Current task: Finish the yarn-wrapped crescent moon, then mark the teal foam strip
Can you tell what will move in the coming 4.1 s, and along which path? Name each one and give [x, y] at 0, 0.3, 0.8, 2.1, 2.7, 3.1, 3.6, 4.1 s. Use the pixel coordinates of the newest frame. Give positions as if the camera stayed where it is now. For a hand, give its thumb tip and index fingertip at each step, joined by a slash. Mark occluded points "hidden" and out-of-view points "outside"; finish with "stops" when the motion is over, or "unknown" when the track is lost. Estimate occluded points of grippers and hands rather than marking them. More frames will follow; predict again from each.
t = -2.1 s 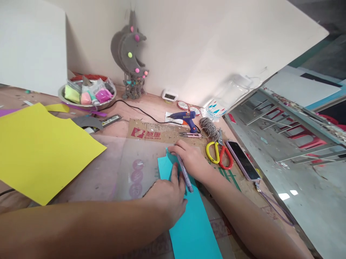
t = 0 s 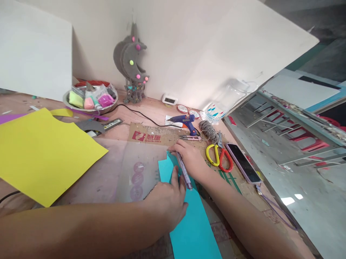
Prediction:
purple pen: [184, 170] [182, 169] [213, 151] [194, 150] stops
right hand: [174, 152]/[170, 152] [174, 150]/[170, 150] [192, 138]/[178, 139] [175, 145]/[182, 150] stops

